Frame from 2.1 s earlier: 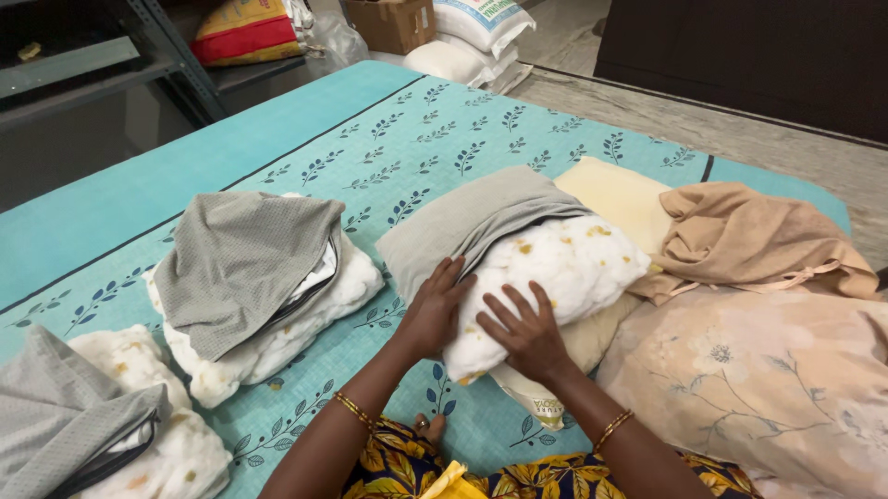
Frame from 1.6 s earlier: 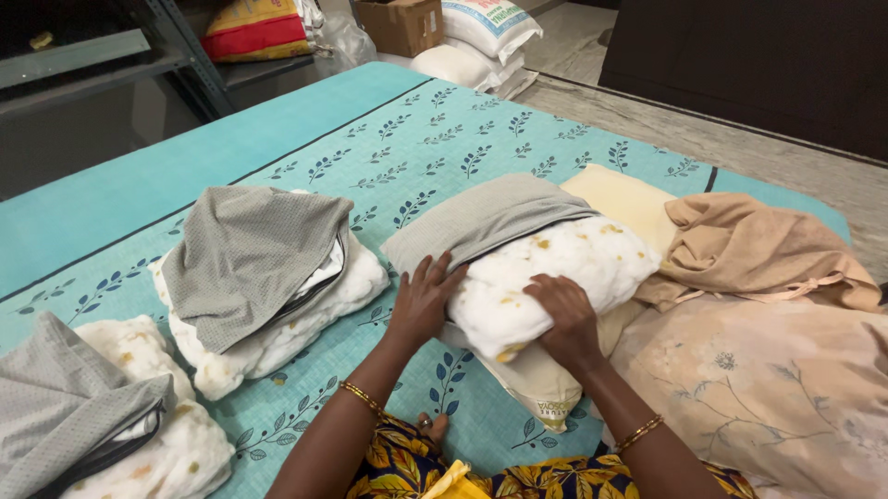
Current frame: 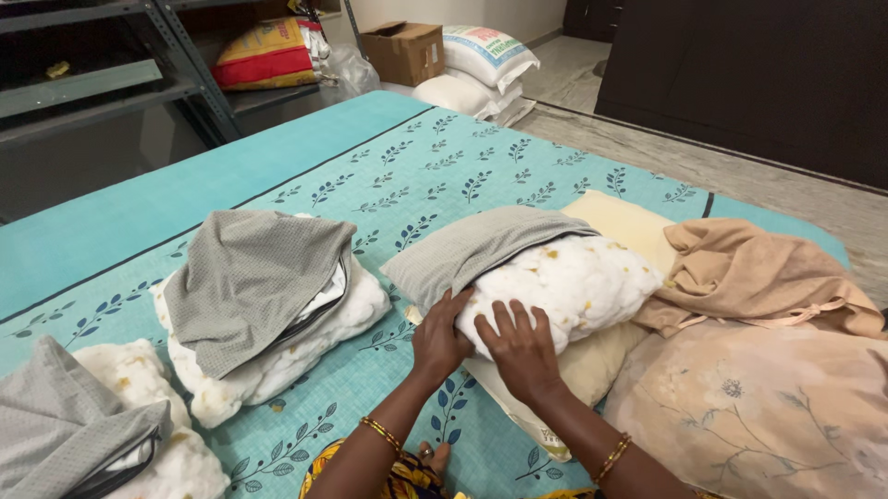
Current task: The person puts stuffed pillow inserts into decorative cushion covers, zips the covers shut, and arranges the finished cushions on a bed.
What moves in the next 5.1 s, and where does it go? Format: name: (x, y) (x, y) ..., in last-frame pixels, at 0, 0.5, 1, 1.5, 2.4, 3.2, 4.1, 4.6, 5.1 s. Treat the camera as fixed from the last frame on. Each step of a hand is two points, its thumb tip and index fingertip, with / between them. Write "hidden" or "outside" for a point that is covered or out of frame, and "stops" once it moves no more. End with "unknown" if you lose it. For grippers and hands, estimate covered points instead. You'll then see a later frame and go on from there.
white fluffy pillow insert with gold spots: (558, 287) (559, 294) (555, 304) (556, 304) (557, 300) (548, 296) (536, 303) (547, 304) (546, 303)
left hand: (461, 340)/(467, 291) (462, 342)/(465, 291) (465, 345)/(469, 298) (461, 342)/(472, 303) (477, 357)/(508, 315) (487, 343)/(468, 288) (452, 355)/(458, 292) (482, 346)/(463, 294) (438, 352)/(464, 289)
right hand: (499, 337)/(483, 314) (527, 357)/(501, 337) (538, 326)/(563, 317) (541, 323)/(528, 318) (512, 331)/(514, 323) (538, 333)/(531, 327) (528, 333)/(536, 323) (522, 345)/(522, 330) (554, 335)/(536, 331)

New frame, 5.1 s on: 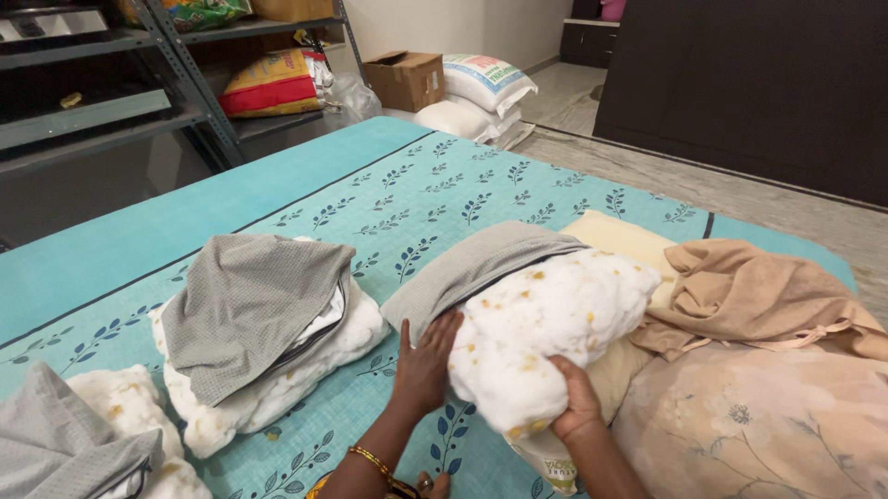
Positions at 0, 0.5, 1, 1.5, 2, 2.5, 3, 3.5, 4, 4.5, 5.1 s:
white fluffy pillow insert with gold spots: (541, 326) (540, 330) (543, 332) (542, 336) (510, 319) (489, 330) (468, 342) (468, 333) (460, 346) (448, 354) (449, 365)
left hand: (431, 378)/(456, 313) (413, 362)/(444, 305) (534, 356)/(517, 299) (550, 415)/(538, 317) (512, 365)/(508, 290) (474, 377)/(485, 313) (525, 359)/(513, 291) (513, 364)/(503, 287) (524, 350)/(534, 296) (504, 374)/(518, 344) (504, 400)/(514, 373)
right hand: (550, 358)/(532, 355) (552, 371)/(534, 363) (552, 334)/(585, 329) (543, 354)/(578, 333) (516, 371)/(519, 343) (542, 359)/(524, 297) (536, 352)/(523, 319) (561, 303)/(574, 282) (585, 305)/(559, 293) (540, 303)/(541, 276) (558, 291)/(560, 286)

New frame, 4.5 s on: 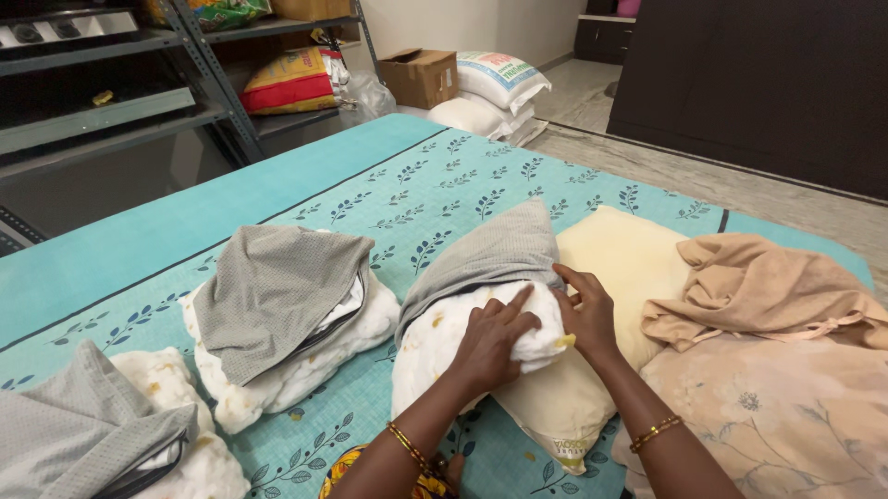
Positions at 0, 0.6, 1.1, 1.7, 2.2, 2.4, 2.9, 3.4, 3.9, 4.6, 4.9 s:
white fluffy pillow insert with gold spots: (465, 340) (467, 348) (467, 356) (473, 374) (481, 380) (483, 376) (486, 373) (487, 390) stops
grey zippered cushion cover: (488, 255) (490, 260) (486, 261) (490, 272) (496, 272) (490, 267) (492, 263) (488, 272) stops
left hand: (519, 359)/(533, 329) (519, 382)/(530, 357) (562, 378)/(542, 308) (544, 350)/(542, 323) (564, 380)/(561, 371) (580, 355)/(544, 333) (570, 329)/(509, 283) (553, 362)/(528, 317) (579, 380)/(535, 333) (524, 330)/(517, 307) (523, 332)/(516, 291)
right hand: (555, 292)/(556, 265) (571, 281)/(574, 277) (553, 296)/(564, 280) (558, 296)/(565, 285) (570, 288)/(581, 282) (562, 292)/(569, 287) (550, 300)/(557, 295) (561, 292)/(575, 290) (559, 300)/(580, 298) (532, 322)/(561, 331) (531, 318)/(555, 320)

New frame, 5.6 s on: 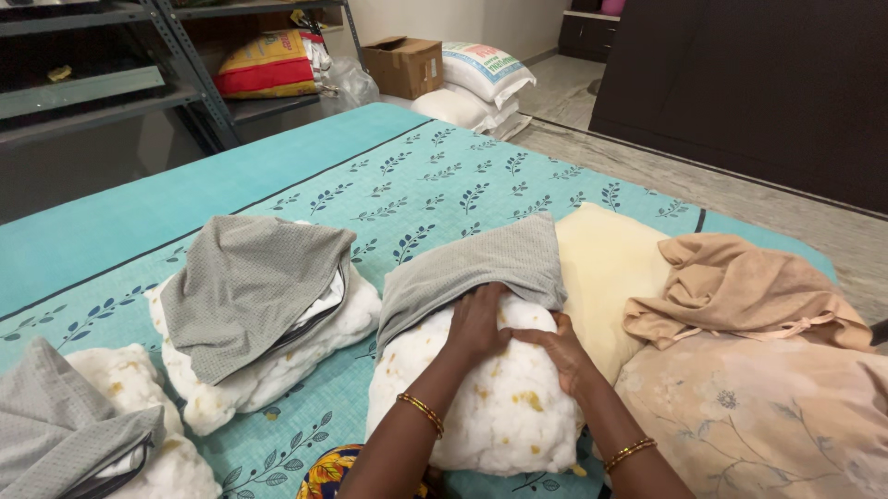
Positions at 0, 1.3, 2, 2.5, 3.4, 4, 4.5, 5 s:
left hand: (510, 334)/(501, 286) (516, 304)/(505, 274) (522, 301)/(491, 282) (532, 300)/(494, 275) (525, 341)/(511, 295) (524, 358)/(517, 320) (526, 377)/(521, 343) (527, 376)/(528, 339)
right hand: (515, 331)/(540, 313) (511, 329)/(524, 312) (521, 379)/(521, 320) (501, 344)/(532, 316) (538, 310)/(554, 319) (554, 303)/(563, 306) (557, 298)/(559, 303) (541, 313)/(546, 332)

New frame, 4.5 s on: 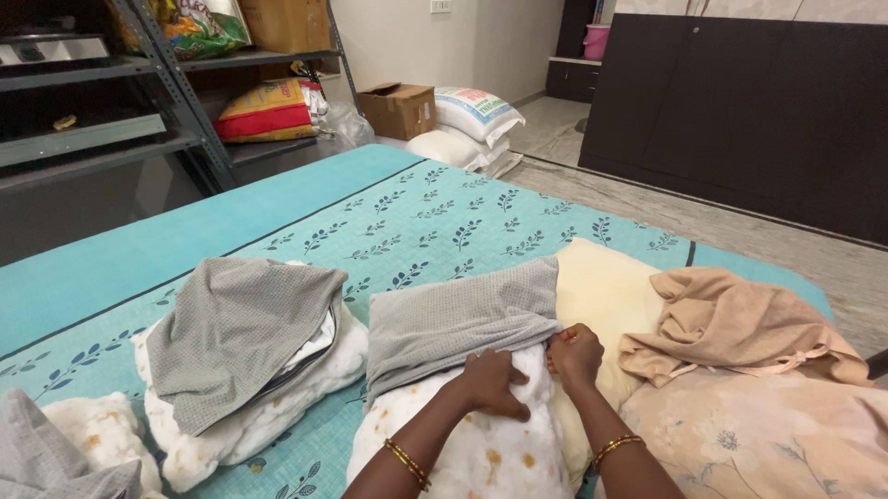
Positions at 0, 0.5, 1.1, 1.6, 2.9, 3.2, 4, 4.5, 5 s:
white fluffy pillow insert with gold spots: (465, 430) (459, 424) (457, 418) (460, 442) (454, 418) (464, 433) (461, 441) (459, 441) (450, 444)
grey zippered cushion cover: (466, 316) (466, 312) (465, 316) (471, 314) (462, 303) (467, 308) (462, 303) (462, 305) (448, 308)
left hand: (524, 421)/(519, 384) (525, 419)/(525, 379) (521, 413)/(521, 366) (529, 407)/(518, 344) (523, 372)/(500, 316) (523, 360)/(508, 325) (512, 340)/(496, 312) (536, 334)/(499, 323) (530, 318)/(494, 314)
right hand: (553, 335)/(556, 341) (539, 352)/(544, 371) (525, 357)/(525, 376) (527, 358)/(522, 372) (516, 375)/(529, 344) (517, 376)/(533, 341) (523, 396)/(519, 349) (508, 381)/(523, 344) (503, 401)/(509, 357)

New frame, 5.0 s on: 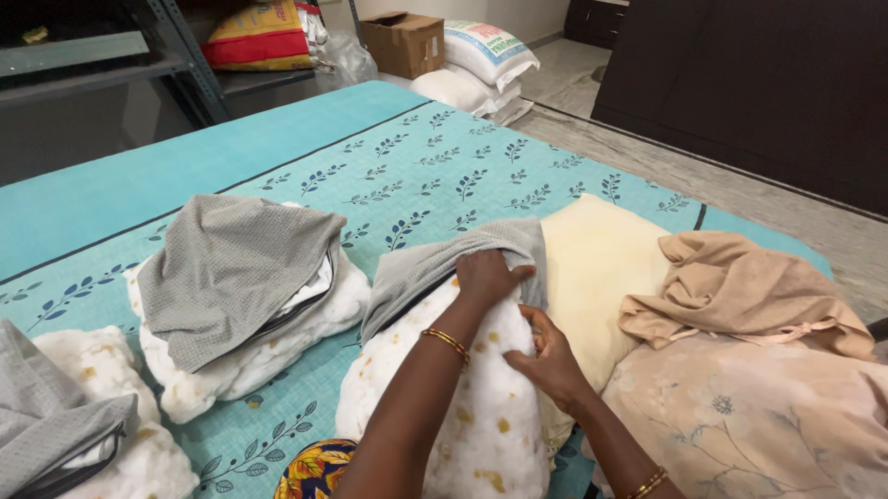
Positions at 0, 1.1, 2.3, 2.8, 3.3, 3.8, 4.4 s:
white fluffy pillow insert with gold spots: (448, 391) (451, 385) (460, 385) (462, 388) (459, 381) (460, 372) (465, 370)
left hand: (537, 273)/(500, 266) (523, 276)/(494, 279) (516, 288)/(502, 270) (515, 282)/(506, 285) (524, 274)/(507, 272) (524, 283)/(507, 291) (512, 308)/(509, 269)
right hand: (505, 353)/(513, 311) (510, 344)/(520, 330) (515, 343)/(536, 305) (522, 313)/(517, 309) (512, 343)/(518, 312) (520, 348)/(531, 300) (508, 324)/(523, 293)

